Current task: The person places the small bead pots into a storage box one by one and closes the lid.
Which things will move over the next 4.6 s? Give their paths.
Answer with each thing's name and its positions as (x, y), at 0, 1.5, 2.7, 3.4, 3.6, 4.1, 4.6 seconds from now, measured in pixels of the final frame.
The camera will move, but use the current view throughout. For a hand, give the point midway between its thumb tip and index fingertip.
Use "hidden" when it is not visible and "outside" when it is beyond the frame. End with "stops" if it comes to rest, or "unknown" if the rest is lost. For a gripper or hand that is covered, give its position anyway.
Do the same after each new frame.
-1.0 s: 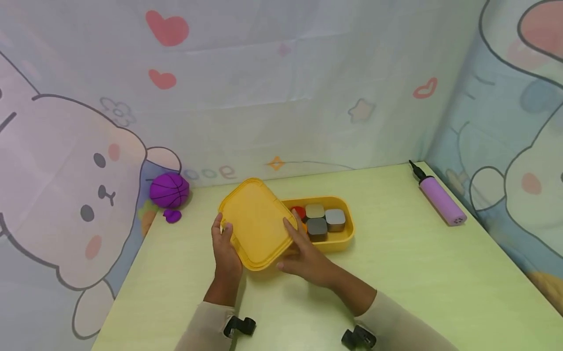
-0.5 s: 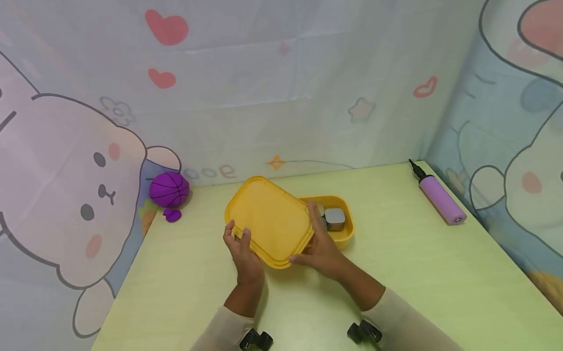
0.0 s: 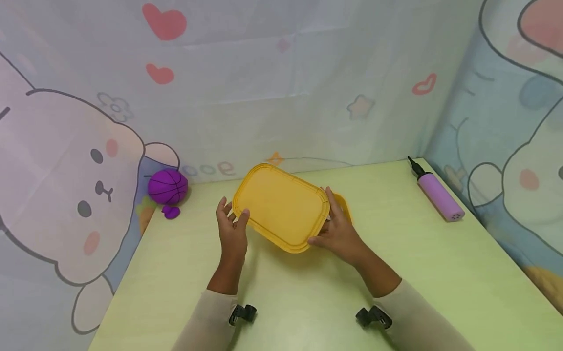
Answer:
yellow plastic box lid: (281, 207) (306, 194) (308, 205) (305, 210) (307, 211) (307, 213) (308, 216)
left hand: (238, 201) (259, 200) (264, 205) (268, 214) (271, 217) (274, 219) (273, 222)
right hand: (315, 209) (350, 190) (347, 195) (335, 211) stops

